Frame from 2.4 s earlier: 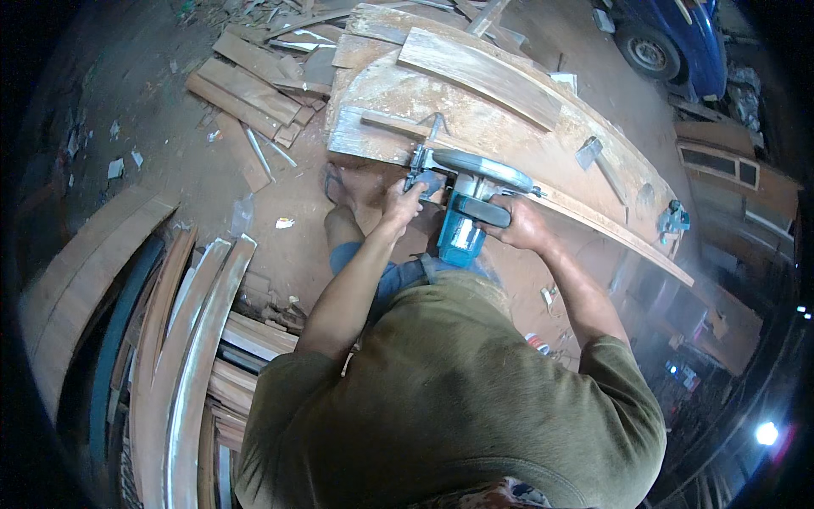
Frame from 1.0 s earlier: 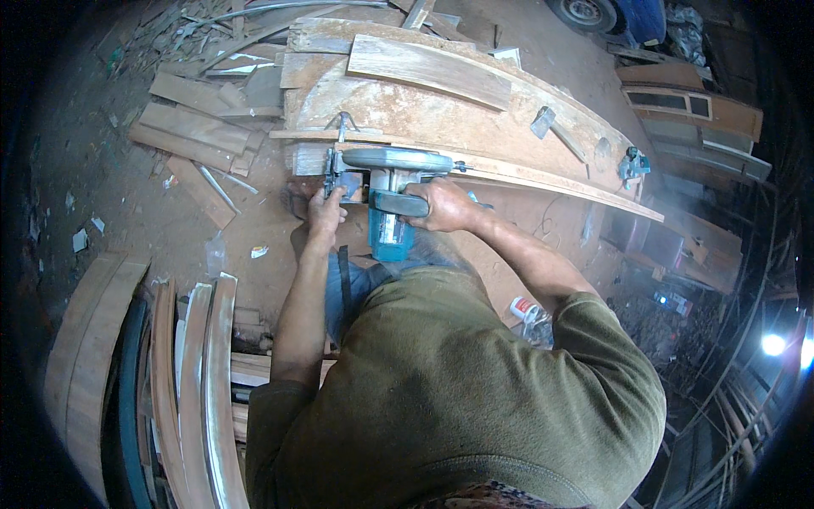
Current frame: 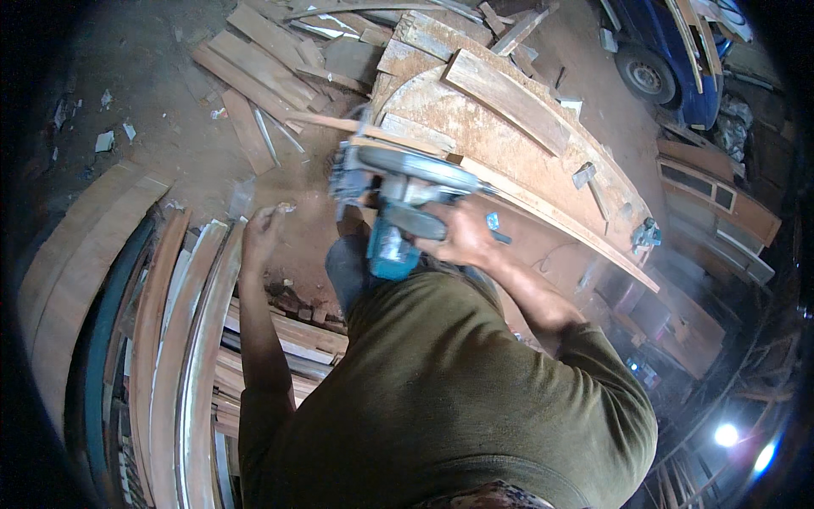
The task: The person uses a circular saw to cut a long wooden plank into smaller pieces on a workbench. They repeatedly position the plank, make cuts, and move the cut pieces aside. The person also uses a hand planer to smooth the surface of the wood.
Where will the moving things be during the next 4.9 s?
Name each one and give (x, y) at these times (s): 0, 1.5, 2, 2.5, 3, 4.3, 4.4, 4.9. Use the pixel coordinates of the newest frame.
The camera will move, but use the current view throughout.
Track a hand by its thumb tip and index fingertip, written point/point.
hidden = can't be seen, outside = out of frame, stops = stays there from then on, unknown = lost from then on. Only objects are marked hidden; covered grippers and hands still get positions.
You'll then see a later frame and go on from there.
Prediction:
teal circular saw with wooden guide fence: (399, 201) (523, 197) (529, 197) (528, 196) (530, 197) (508, 187) (509, 187) (514, 184)
left hand: (279, 212)/(277, 209) (532, 223)/(529, 217) (538, 221)/(527, 227) (537, 224)/(528, 228) (535, 232)/(531, 228) (540, 224)/(534, 219) (545, 230)/(539, 218) (552, 230)/(549, 210)
right hand: (418, 246)/(416, 213) (546, 204)/(546, 210) (555, 198)/(549, 206) (553, 201)/(541, 184) (553, 202)/(542, 193) (547, 185)/(542, 197) (550, 192)/(544, 193) (557, 183)/(551, 202)

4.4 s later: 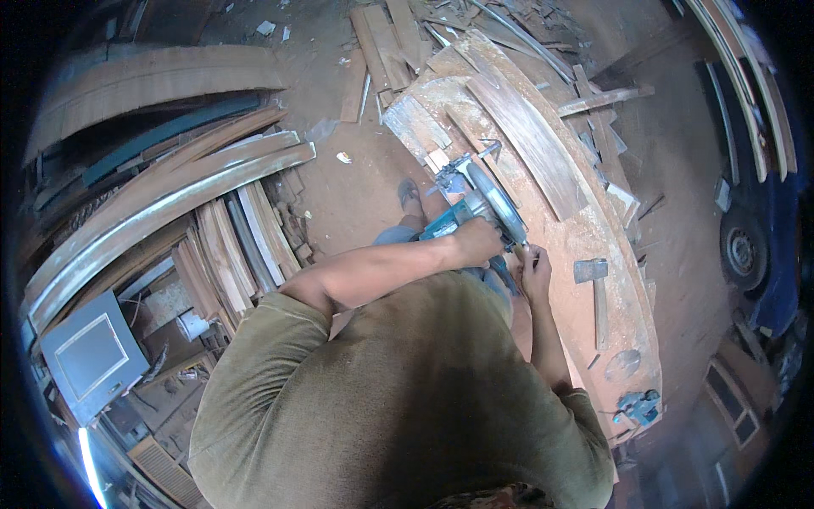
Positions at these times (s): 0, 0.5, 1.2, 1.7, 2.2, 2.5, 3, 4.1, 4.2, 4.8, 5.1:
teal circular saw with wooden guide fence: (478, 206) (489, 209) (485, 217) (488, 403) (491, 435) (516, 460) (549, 481) (602, 494) (603, 494) (610, 484) (612, 482)
left hand: (485, 266)/(487, 251) (487, 265)/(498, 244) (457, 202)/(456, 203) (500, 360)/(503, 352) (520, 408)/(522, 404) (542, 435)/(540, 431) (573, 462)/(573, 460) (611, 480)/(611, 475) (611, 480)/(611, 475) (607, 474)/(604, 471) (607, 472)/(604, 470)
right hand: (530, 249)/(527, 250) (546, 246)/(526, 261) (473, 252)/(482, 239) (430, 423)/(460, 419) (456, 433)/(476, 438) (490, 465)/(504, 468) (527, 486)/(540, 488) (589, 507)/(595, 503) (590, 507)/(596, 503) (605, 496)/(608, 492) (608, 494)/(610, 489)

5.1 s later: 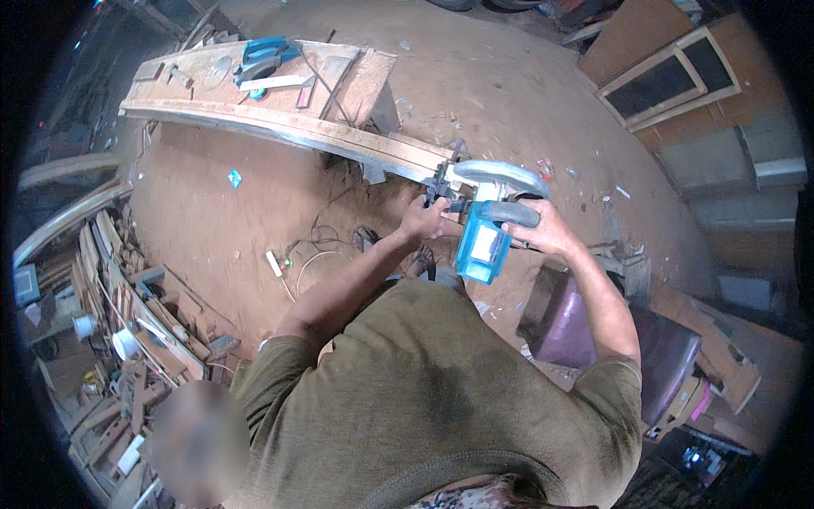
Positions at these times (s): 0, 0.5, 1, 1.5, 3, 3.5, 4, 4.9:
teal circular saw with wooden guide fence: (491, 207) (471, 203) (461, 203) (434, 192) (334, 162) (298, 152) (268, 149) (230, 137)
left hand: (447, 201)/(442, 208) (427, 197)/(424, 206) (416, 196)/(418, 202) (397, 189)/(399, 199) (309, 162)/(314, 169) (278, 154)/(286, 160) (253, 152)/(261, 158) (221, 143)/(228, 148)
right hand: (505, 229)/(510, 222) (481, 229)/(489, 221) (464, 227)/(477, 213) (440, 217)/(453, 206) (330, 181)/(345, 172) (289, 169)/(302, 158) (253, 165)/(265, 156) (214, 152)/(225, 142)

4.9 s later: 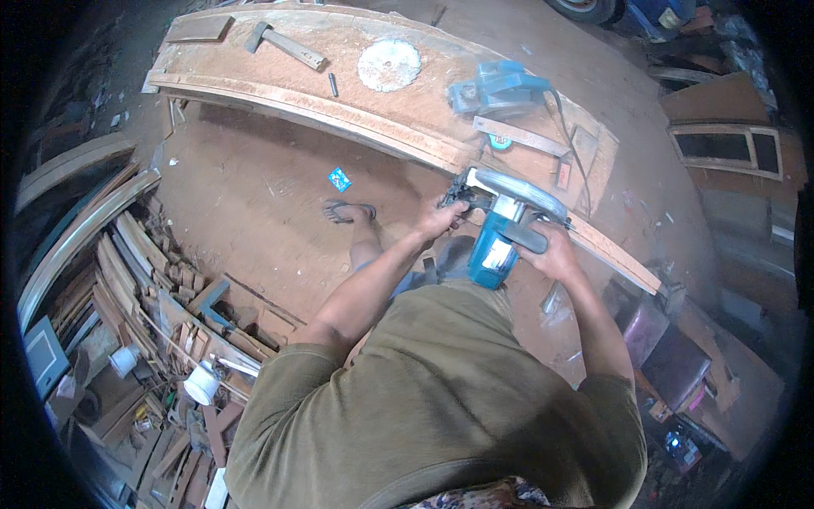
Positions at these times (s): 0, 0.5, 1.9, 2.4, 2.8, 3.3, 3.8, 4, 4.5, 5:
teal circular saw with wooden guide fence: (506, 216) (464, 197) (359, 147) (321, 133) (295, 124) (273, 117) (249, 111) (240, 108) (216, 101) (199, 99)
left hand: (466, 205)/(464, 207) (425, 185)/(424, 189) (332, 144)/(334, 154) (301, 134)/(302, 142) (279, 126)/(281, 134) (261, 122)/(264, 129) (240, 115)/(245, 123) (233, 114)/(237, 121) (212, 108)/(215, 114) (198, 105)/(202, 110)
right hand: (518, 249)/(524, 235) (473, 227)/(481, 216) (361, 167)/(372, 159) (318, 152)/(327, 143) (287, 140)/(296, 132) (261, 135)/(270, 128) (232, 126)/(242, 119) (222, 123)/(231, 117) (198, 115)/(207, 110) (181, 112)/(189, 105)

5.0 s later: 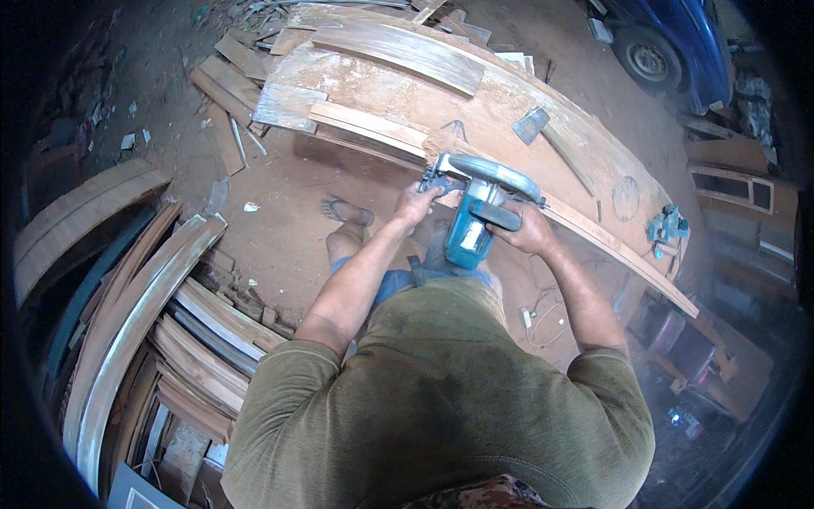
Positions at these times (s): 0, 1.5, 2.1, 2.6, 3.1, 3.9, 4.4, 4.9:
teal circular saw with wooden guide fence: (482, 199) (389, 163) (361, 153) (336, 146) (321, 143) (290, 135) (197, 138) (196, 80)
left hand: (441, 190)/(436, 194) (353, 160)/(351, 166) (330, 150)/(329, 157) (305, 144)/(305, 151) (293, 141)/(293, 148) (267, 133)/(268, 140) (177, 142)/(180, 143) (176, 59)/(167, 68)
right hand: (493, 229)/(500, 220) (388, 194)/(397, 182) (356, 179)/(368, 168) (325, 172)/(340, 160) (311, 168)/(325, 156) (271, 158)/(289, 145) (184, 156)/(202, 142) (207, 93)/(212, 93)

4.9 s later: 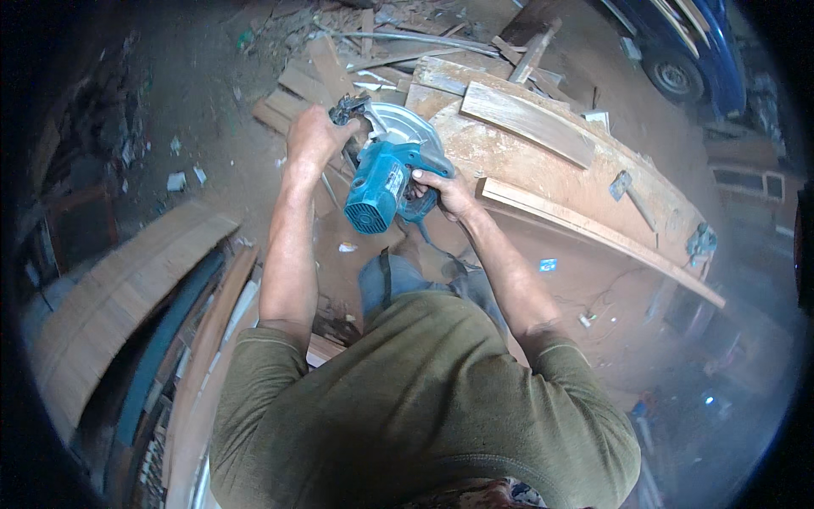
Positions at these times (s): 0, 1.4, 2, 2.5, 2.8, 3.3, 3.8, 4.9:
teal circular saw with wooden guide fence: (392, 158) (597, 390) (616, 393) (641, 390) (655, 382) (694, 363) (713, 328) (699, 316)
left hand: (355, 127)/(329, 131) (560, 193)/(546, 191) (708, 237)/(701, 231) (704, 281)/(700, 276) (707, 288)/(711, 280) (722, 281)/(723, 274) (721, 290)/(721, 285) (718, 319)/(716, 318)
right hand: (415, 176)/(415, 175) (604, 395)/(600, 392) (613, 410)/(614, 403) (643, 401)/(641, 399) (656, 393)/(655, 389) (697, 367)/(695, 368) (711, 329)/(711, 322) (692, 323)/(693, 321)

